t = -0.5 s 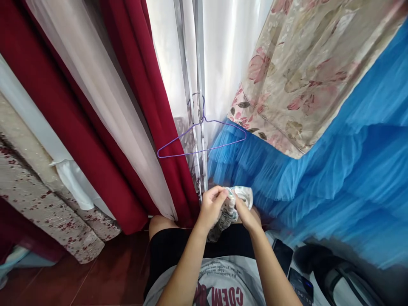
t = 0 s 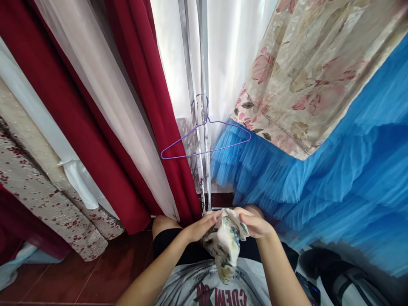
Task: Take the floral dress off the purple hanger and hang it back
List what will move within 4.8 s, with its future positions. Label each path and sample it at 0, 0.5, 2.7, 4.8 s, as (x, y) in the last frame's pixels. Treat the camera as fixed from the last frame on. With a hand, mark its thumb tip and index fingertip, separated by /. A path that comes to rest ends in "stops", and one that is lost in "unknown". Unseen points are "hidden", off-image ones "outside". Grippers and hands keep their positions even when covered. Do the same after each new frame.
white dress with blue flowers: (226, 240) (216, 207) (207, 181) (198, 185)
left hand: (217, 218)/(229, 223) (179, 200)/(177, 199) unknown
right hand: (241, 216)/(230, 225) (237, 181)/(244, 184) (248, 141)/(235, 141) (215, 203)/(216, 200)

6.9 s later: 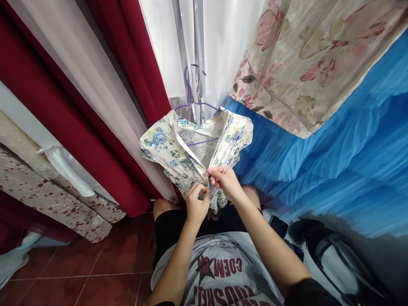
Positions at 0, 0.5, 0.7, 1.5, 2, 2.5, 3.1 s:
white dress with blue flowers: (198, 160) (199, 161) (199, 163) (190, 156) (211, 168) (215, 194) (214, 186)
left hand: (208, 190)/(209, 195) (202, 190)/(202, 192) (191, 159)/(189, 147) unknown
right hand: (207, 168)/(208, 176) (191, 115)/(194, 124) (192, 125)/(197, 135) (200, 151)/(207, 157) (205, 161)/(201, 158) (209, 167)/(208, 170) (230, 149)/(234, 153)

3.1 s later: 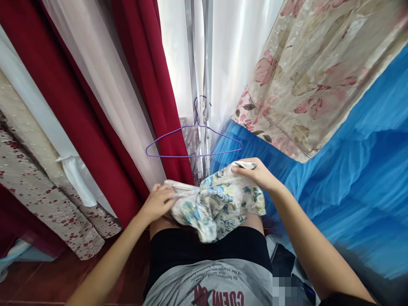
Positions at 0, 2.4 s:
white dress with blue flowers: (215, 204) (205, 183)
left hand: (178, 200)/(179, 201) (156, 159)/(156, 157)

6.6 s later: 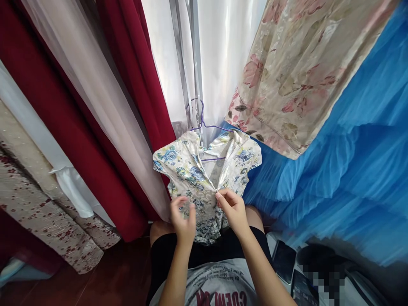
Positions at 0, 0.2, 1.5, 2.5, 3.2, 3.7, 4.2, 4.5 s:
white dress with blue flowers: (205, 183) (206, 180) (203, 176) (206, 180) (200, 175) (219, 182) (232, 210) (216, 222)
left hand: (192, 205)/(184, 197) (215, 203)/(210, 194) (217, 200)/(219, 199) (206, 144)/(207, 145) (148, 130)/(149, 133) (185, 173)/(185, 175) (231, 188)/(232, 189) (219, 193)/(222, 191)
right hand: (217, 195)/(217, 202) (217, 197)/(216, 201) (212, 144)/(212, 139) (209, 147)/(212, 147) (209, 170)/(213, 174) (236, 182)/(239, 188) (228, 188)/(219, 192) (216, 203)/(208, 200)

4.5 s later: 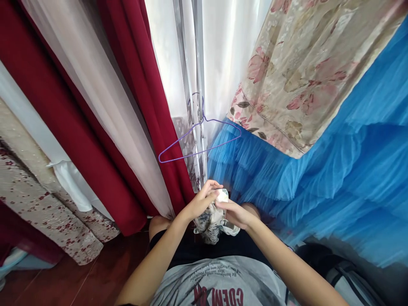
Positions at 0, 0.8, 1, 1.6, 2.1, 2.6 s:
white dress with blue flowers: (215, 219) (200, 187) (194, 182) (202, 178) (213, 178) (209, 179)
left hand: (218, 190)/(222, 188) (161, 174)/(159, 170) (163, 157)/(159, 158) (180, 153)/(168, 152) (166, 139)/(168, 139) (165, 147)/(164, 140)
right hand: (215, 201)/(207, 197) (222, 156)/(221, 150) (220, 154)/(218, 150) (232, 142)/(234, 135) unknown

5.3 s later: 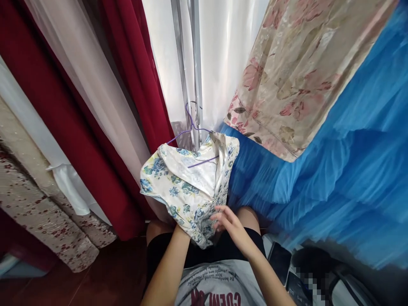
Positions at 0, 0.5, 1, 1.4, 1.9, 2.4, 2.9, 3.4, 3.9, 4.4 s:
white dress with blue flowers: hidden (191, 190) (195, 179) (192, 180) (193, 182) (187, 175) (209, 190) (203, 228) (207, 201) (185, 186)
right hand: (217, 214)/(214, 210) (207, 201)/(211, 210) (194, 209)/(198, 216) (193, 151)/(196, 154) (191, 147)/(192, 152) (195, 167)/(198, 173) (218, 185)/(219, 192) (202, 212)/(198, 202) (217, 171)/(222, 172) (205, 159)/(210, 166)

